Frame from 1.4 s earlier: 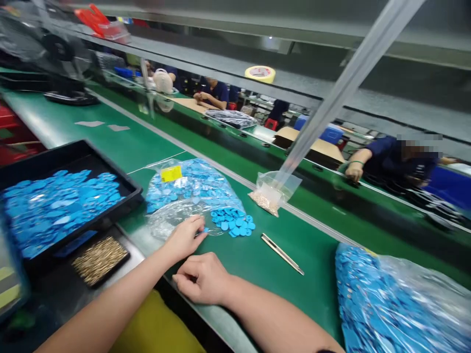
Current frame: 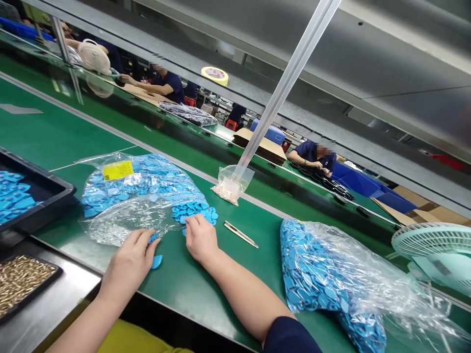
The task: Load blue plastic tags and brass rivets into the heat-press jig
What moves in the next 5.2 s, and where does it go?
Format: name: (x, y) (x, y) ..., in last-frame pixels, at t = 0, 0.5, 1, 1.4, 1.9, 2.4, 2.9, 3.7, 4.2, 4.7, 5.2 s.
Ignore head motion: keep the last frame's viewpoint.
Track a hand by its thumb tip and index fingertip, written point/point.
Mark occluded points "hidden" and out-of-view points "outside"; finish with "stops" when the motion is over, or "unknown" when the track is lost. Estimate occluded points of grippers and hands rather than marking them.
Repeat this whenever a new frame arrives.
blue plastic tag: (153, 238) (154, 236) (153, 237) (151, 238) (151, 236) (153, 237) (152, 240) (150, 242) (62, 351) hidden hidden
blue plastic tag: (156, 262) (153, 266) (167, 260) (177, 255) (180, 248) (183, 248) (184, 248) (186, 248) (169, 257) outside hidden
right hand: (185, 229)/(182, 224) (155, 263)/(159, 256) (155, 266)/(152, 256) (184, 252)/(177, 253) (193, 247)/(186, 244) (183, 250)/(178, 247) (184, 253)/(181, 250) (186, 250)/(184, 248) (173, 262)/(167, 258) outside unknown

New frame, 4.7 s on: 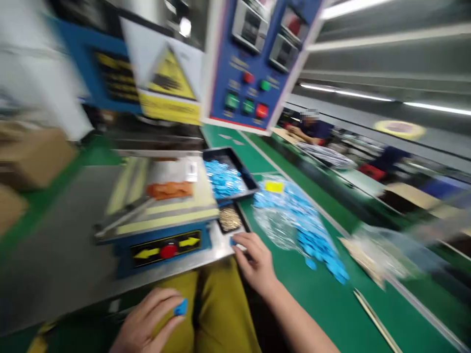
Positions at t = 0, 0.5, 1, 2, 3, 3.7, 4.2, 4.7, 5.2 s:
blue plastic tag: (181, 308) (139, 189) (155, 185) stops
blue plastic tag: (233, 241) (175, 184) stops
small brass rivet: hidden hidden hidden hidden hidden hidden (235, 218) (224, 222) (179, 232)
small brass rivet: hidden hidden hidden hidden hidden hidden (239, 207) (239, 209) (219, 203)
left hand: (173, 321)/(179, 306) (141, 193)/(144, 189) (156, 187)/(155, 183) (158, 201)/(153, 179) (223, 216)/(228, 214) (224, 212)/(227, 215) (234, 220)/(236, 219) (222, 226)/(223, 224) (176, 236)/(180, 232)
right hand: (233, 248)/(227, 240) (175, 182)/(169, 179) (170, 185)/(164, 182) (200, 197)/(187, 180) (230, 214)/(227, 214) (233, 210)/(230, 212) (241, 207)/(241, 206) (243, 208)/(241, 206) (222, 206)/(222, 201)

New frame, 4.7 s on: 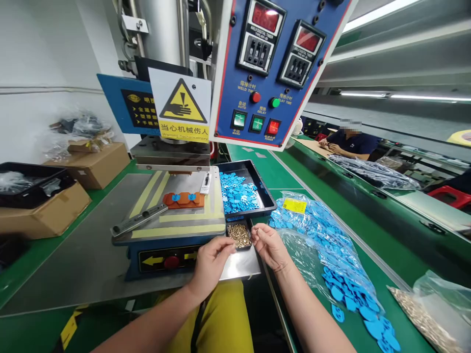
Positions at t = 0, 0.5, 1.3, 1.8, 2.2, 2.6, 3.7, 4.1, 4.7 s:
small brass rivet: (235, 243) (187, 248) hidden hidden hidden hidden hidden hidden hidden
small brass rivet: (253, 231) (231, 222) hidden hidden hidden hidden hidden hidden hidden
left hand: (233, 247)/(234, 245) (183, 252)/(188, 248) (169, 191)/(174, 193) (171, 192)/(180, 195) (168, 194)/(176, 199) (169, 191)/(175, 195) (236, 242)/(241, 243) (236, 242)/(239, 240) (243, 242)/(246, 247)
right hand: (258, 231)/(256, 228) (233, 226)/(234, 220) (192, 193)/(188, 197) (192, 196)/(186, 196) (195, 199)/(187, 198) (220, 201)/(213, 196) (246, 243)/(246, 245) (249, 240)/(246, 242) (256, 234)/(257, 233)

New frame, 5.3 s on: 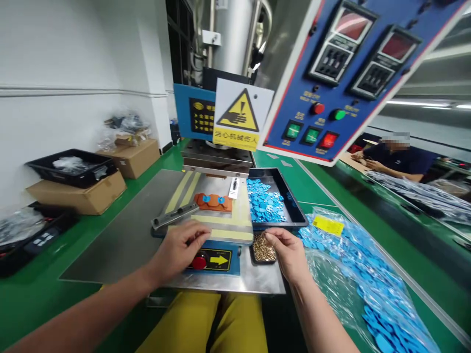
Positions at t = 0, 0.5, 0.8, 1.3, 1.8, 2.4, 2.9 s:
left hand: (207, 234)/(210, 237) (201, 196)/(204, 199) (201, 195)/(205, 199) (202, 195)/(206, 200) (202, 198)/(206, 197) (201, 199)/(205, 200) unknown
right hand: (265, 234)/(265, 232) (221, 194)/(217, 197) (220, 194)/(216, 196) (220, 194)/(215, 197) (226, 197)/(218, 194) (236, 204)/(224, 198) (243, 268)/(245, 262)

